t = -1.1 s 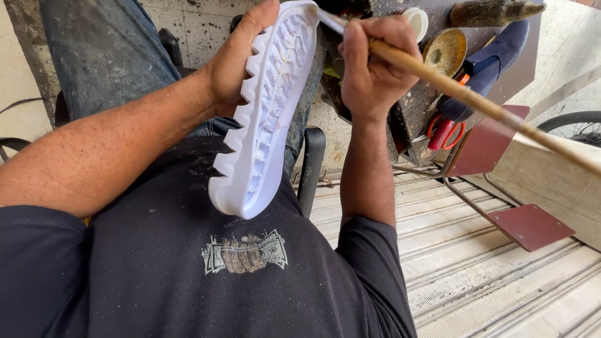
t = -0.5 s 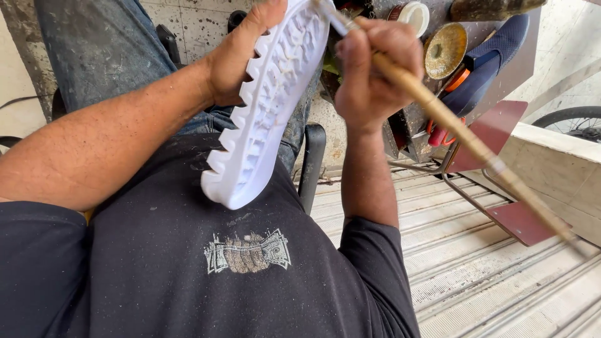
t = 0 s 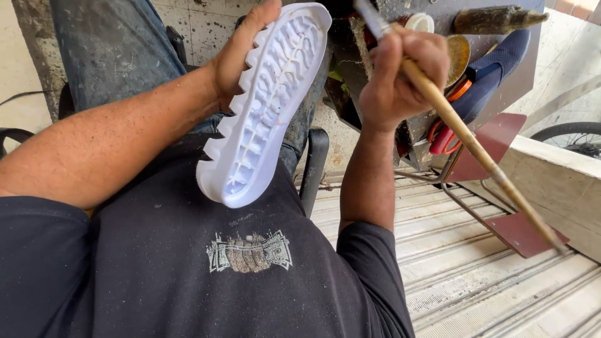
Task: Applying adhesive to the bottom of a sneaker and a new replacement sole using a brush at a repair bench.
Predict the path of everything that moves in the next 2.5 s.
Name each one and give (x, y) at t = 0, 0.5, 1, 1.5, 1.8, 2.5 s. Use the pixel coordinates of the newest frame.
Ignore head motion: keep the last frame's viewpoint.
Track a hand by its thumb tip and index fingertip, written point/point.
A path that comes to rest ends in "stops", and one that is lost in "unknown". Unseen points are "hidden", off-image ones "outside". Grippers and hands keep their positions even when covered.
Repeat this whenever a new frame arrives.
white rubber shoe sole: (266, 105) (276, 103) (268, 109) (267, 116) (263, 111) (235, 61)
long wooden-handled brush: (451, 117) (431, 122) (407, 105) (403, 141) (323, 176) (442, 107)
left hand: outside/(324, 33) (272, 7)/(328, 36) (274, 46)/(314, 56) (266, 54)/(305, 84) (258, 49)/(294, 74) (230, 49)/(260, 53)
right hand: (395, 36)/(398, 50) (339, 54)/(343, 76) (329, 86)/(337, 101) (300, 130)/(308, 135) (275, 168)/(280, 169) (424, 120)/(436, 112)

